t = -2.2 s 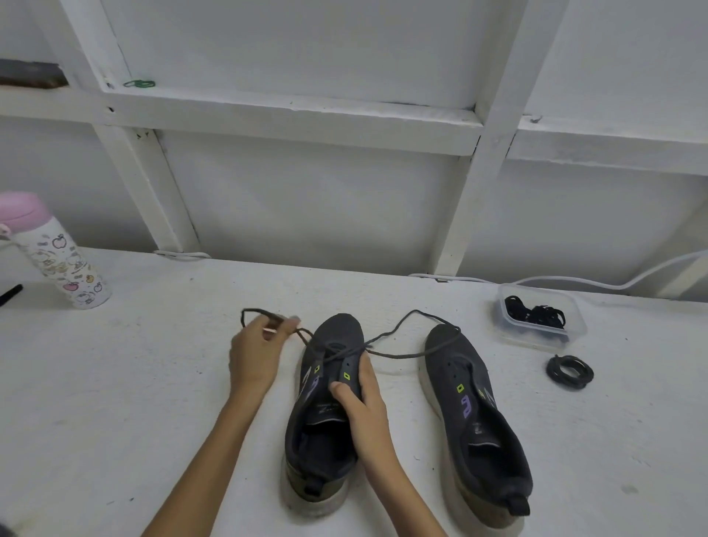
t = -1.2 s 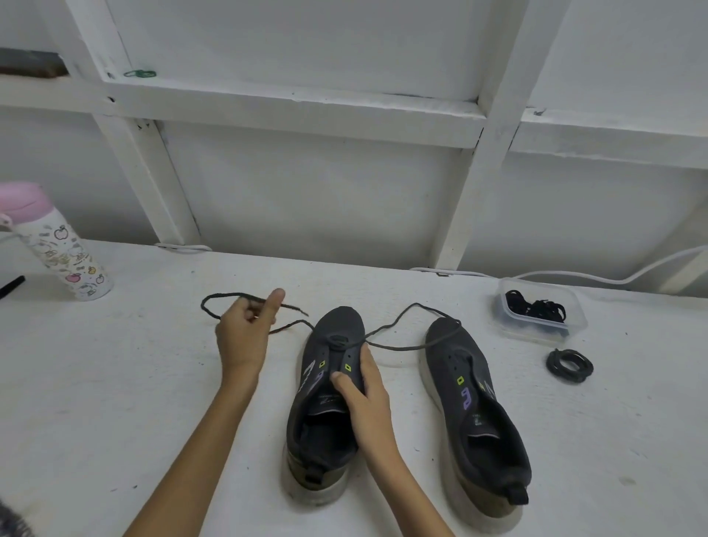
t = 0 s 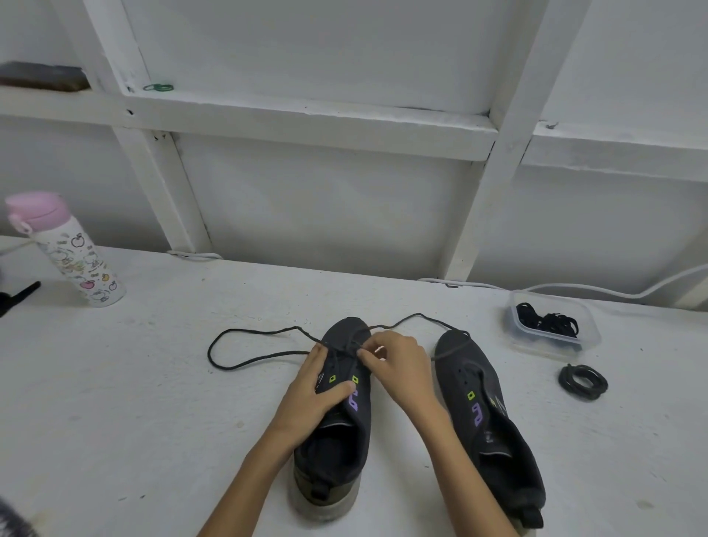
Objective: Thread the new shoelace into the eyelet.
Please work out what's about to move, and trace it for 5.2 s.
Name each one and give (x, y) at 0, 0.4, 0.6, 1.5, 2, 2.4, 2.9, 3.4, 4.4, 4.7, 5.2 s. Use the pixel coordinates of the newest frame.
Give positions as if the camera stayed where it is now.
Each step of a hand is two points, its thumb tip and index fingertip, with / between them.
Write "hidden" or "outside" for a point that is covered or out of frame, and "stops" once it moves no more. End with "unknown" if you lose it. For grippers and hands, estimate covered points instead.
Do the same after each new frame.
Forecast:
dark gray round shoelace: (343, 352) (345, 352) (357, 338) (374, 326) (388, 318) (397, 321) (397, 318) (404, 309) (400, 318) stops
left hand: (357, 381)/(342, 337) (355, 380)/(338, 337) (357, 383)/(336, 336) (352, 381)/(327, 338) (350, 382)/(326, 341) (355, 380)/(327, 338) (354, 379)/(324, 339) (351, 380)/(325, 340) (350, 380)/(324, 341) (350, 379)/(325, 341) (331, 362)/(333, 348)
right hand: (361, 348)/(363, 353) (354, 352)/(362, 350) (364, 336)/(367, 341) (378, 316)/(383, 327) (394, 292)/(403, 304) (369, 327)/(376, 330) (372, 319)/(379, 325) (374, 324)/(382, 333) (366, 347)/(368, 355) (374, 343)/(377, 354) (357, 350)/(363, 351)

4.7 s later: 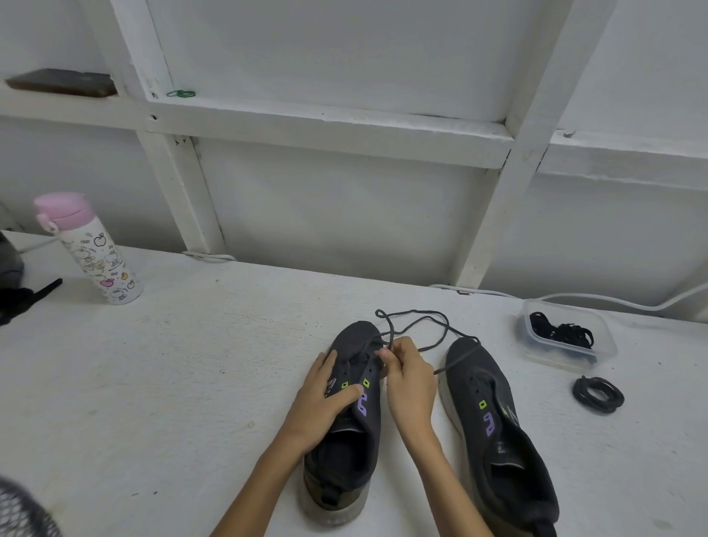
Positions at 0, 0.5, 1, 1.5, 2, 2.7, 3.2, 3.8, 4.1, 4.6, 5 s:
dark gray round shoelace: (412, 324) (411, 326) (393, 335) (390, 336) (385, 339) (354, 322) (346, 317) (324, 314) (311, 313) (309, 311) (306, 310)
left hand: (361, 384)/(336, 345) (342, 366)/(345, 352) (324, 317)/(324, 320) (336, 335)/(331, 338) (338, 342)/(332, 348) (317, 301)/(312, 310) (309, 296)/(305, 304) (310, 304)/(307, 313) (338, 339)/(333, 343) (347, 357)/(341, 359) (342, 343)/(341, 350)
right hand: (385, 349)/(388, 359) (369, 355)/(374, 356) (351, 385)/(372, 344) (353, 386)/(374, 344) (349, 386)/(371, 346) (348, 387)/(372, 347) (348, 386)/(372, 348) (350, 388)/(371, 348) (351, 387)/(371, 346) (351, 386)/(371, 346) (353, 375)/(377, 344)

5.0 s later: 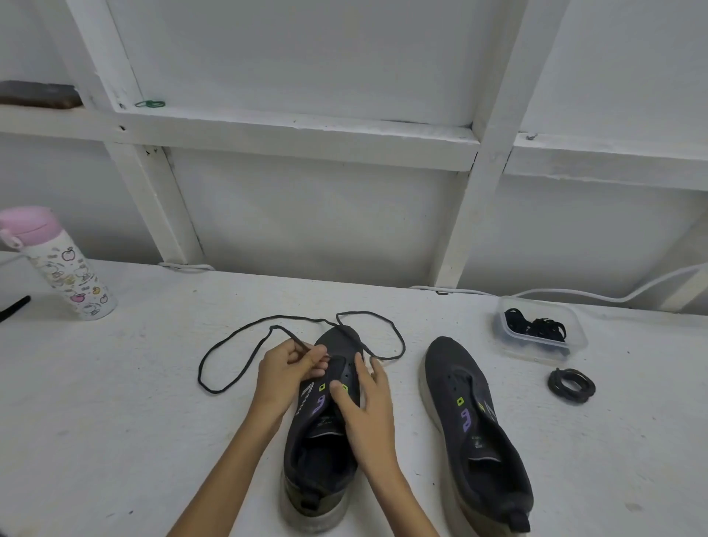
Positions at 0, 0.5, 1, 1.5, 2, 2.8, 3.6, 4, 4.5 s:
dark gray round shoelace: (283, 317) (283, 317) (332, 324) (328, 323) (344, 373) (342, 365) (326, 348) (345, 367) (328, 355)
left hand: (321, 347)/(320, 355) (325, 322)/(347, 334) (352, 335)/(391, 371) (353, 338)/(388, 359) (362, 351)/(384, 365) (357, 343)/(384, 354) (345, 324)/(369, 320) (342, 322)/(394, 375) (320, 306)/(371, 340)
right hand: (332, 379)/(356, 347) (333, 379)/(328, 376) (360, 315)/(360, 319) (363, 345)/(352, 344) (361, 327)/(346, 330) (359, 335)/(358, 346) (328, 401)/(328, 419) (348, 322)/(350, 334) (334, 402)/(334, 422)

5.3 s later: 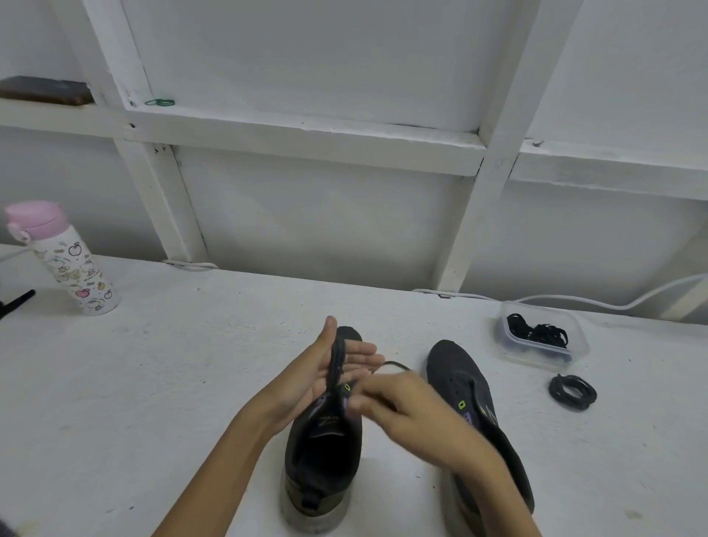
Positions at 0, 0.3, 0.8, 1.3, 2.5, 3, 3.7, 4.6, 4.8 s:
dark gray round shoelace: (336, 363) (349, 372) (343, 369) (346, 373) (358, 385) (349, 374) (350, 389) (348, 373) (347, 376)
left hand: (333, 319)/(377, 350) (340, 318)/(397, 372) (333, 312)/(394, 366) (338, 321)/(392, 371) (355, 325)/(411, 399) (342, 314)/(395, 370) (350, 327)/(405, 386) (352, 334)/(373, 379) (360, 335)/(377, 372)
right hand: (349, 397)/(353, 418) (349, 333)/(349, 345) (348, 397)/(346, 405) (365, 339)/(363, 359) (362, 343)/(358, 348) (358, 380)/(346, 376) (351, 372)/(343, 387) (366, 348)/(358, 367) (362, 347)/(354, 363)

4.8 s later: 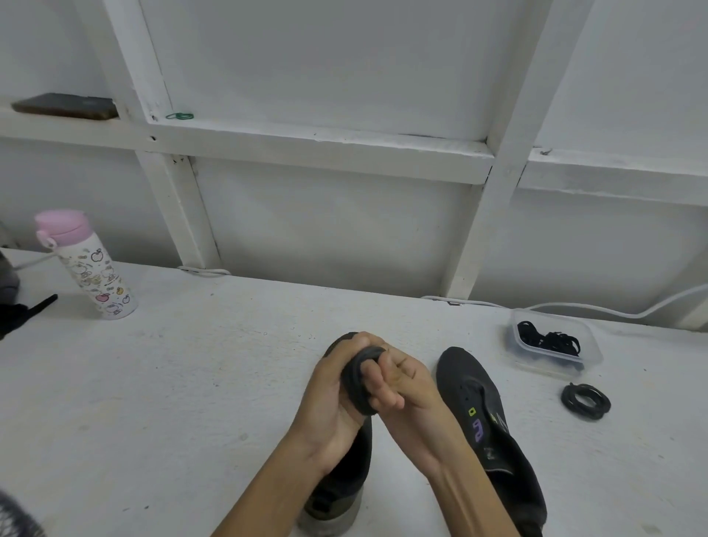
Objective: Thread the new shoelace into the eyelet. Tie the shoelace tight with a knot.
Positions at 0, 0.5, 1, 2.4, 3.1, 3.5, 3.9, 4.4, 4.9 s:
dark gray round shoelace: (358, 379) (389, 390) (491, 366) (540, 375) stops
flat black shoelace: (562, 343) (562, 343) (562, 343) (562, 343) (563, 335) (447, 304) (412, 321) (414, 317) (393, 321)
flat black shoelace: (530, 333) (530, 333) (530, 333) (530, 333) (549, 306) (409, 267) (384, 265) (406, 235) (406, 235)
left hand: (371, 339)/(388, 375) (428, 356)/(418, 411) (531, 354)/(515, 398) (537, 308)/(546, 310) (531, 310)/(539, 312) (386, 287)/(383, 288) (377, 299)/(387, 285) (393, 314)/(405, 308) (368, 308)/(392, 299)
right hand: (373, 351)/(365, 365) (400, 364)/(411, 403) (503, 366)/(507, 400) (590, 341)/(587, 334) (566, 341)/(552, 329) (448, 310)/(441, 300) (410, 329)/(408, 304) (452, 302)/(447, 299) (597, 245)/(584, 239)

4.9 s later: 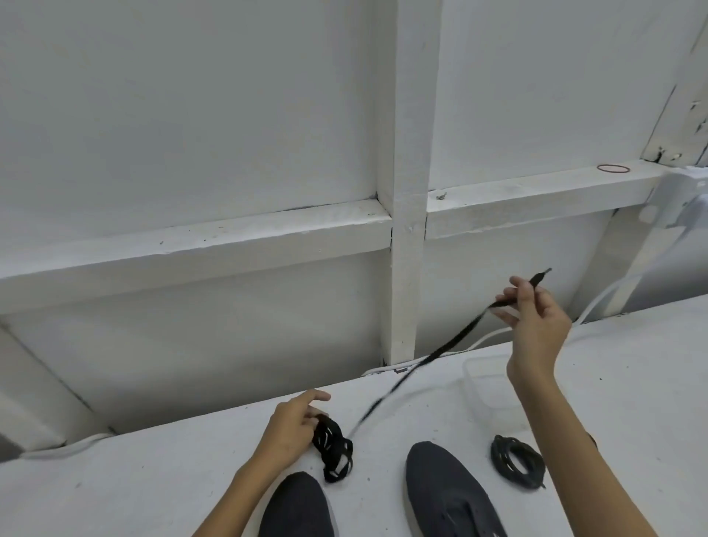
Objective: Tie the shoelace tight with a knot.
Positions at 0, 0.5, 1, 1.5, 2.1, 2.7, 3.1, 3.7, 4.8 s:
flat black shoelace: (336, 448) (352, 436) (349, 393) (366, 369) (369, 397) (355, 392) (346, 336) (339, 315) (329, 429)
left hand: (304, 422)/(330, 403) (333, 376)/(345, 379) (261, 353)/(273, 359) (250, 358)/(255, 366) (244, 373)/(252, 385) (324, 339)/(332, 357) (244, 349)/(242, 367) (154, 333)/(167, 318) (309, 351)/(314, 313)
right hand: (525, 285)/(510, 280) (350, 424)/(350, 410) (409, 414)/(427, 411) (441, 349)/(456, 358) (439, 378)/(434, 378) (326, 369)/(322, 365) (412, 322)/(405, 329) (437, 309)/(429, 311) (352, 409)/(340, 391)

